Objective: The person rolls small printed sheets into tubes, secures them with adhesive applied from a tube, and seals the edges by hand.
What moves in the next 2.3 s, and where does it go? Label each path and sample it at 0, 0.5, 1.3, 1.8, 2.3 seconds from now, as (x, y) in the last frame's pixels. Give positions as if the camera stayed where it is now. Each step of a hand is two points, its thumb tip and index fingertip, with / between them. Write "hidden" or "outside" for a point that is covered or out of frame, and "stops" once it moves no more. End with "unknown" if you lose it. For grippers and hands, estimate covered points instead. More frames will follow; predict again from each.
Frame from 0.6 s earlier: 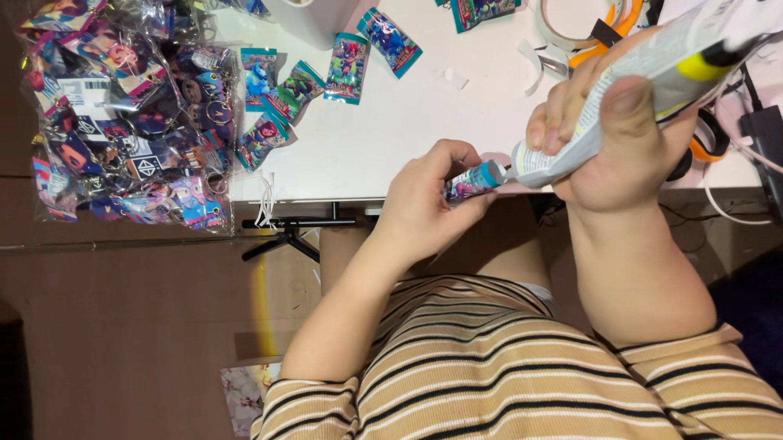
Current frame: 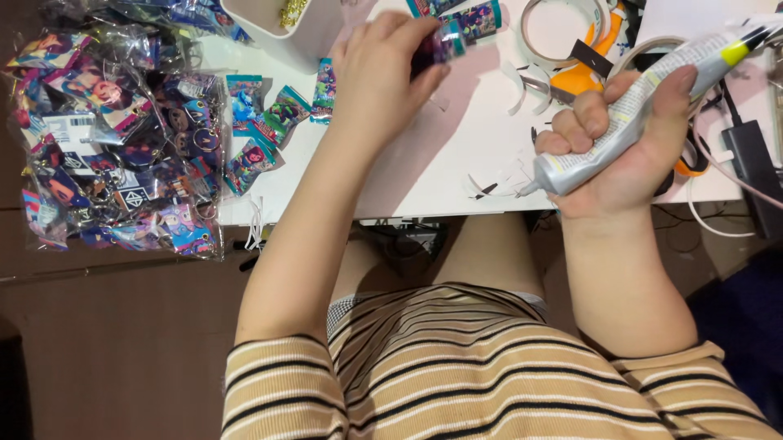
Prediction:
silver glue tube: (636, 116) (623, 114) (612, 135) (633, 141) (600, 194)
small purple and teal printed packet: (438, 46) (431, 19) (422, 32) stops
small blue printed packet: hidden hidden (384, 72) (413, 143) (436, 236)
left hand: (443, 70)/(436, 23) (401, 30)/outside (402, 95)/(364, 65) (409, 163)/(423, 117) (446, 236)/(453, 198)
right hand: (688, 83)/(621, 93) (670, 82)/(613, 96) (649, 110)/(596, 114) (675, 117)/(612, 109) (621, 202)/(591, 158)

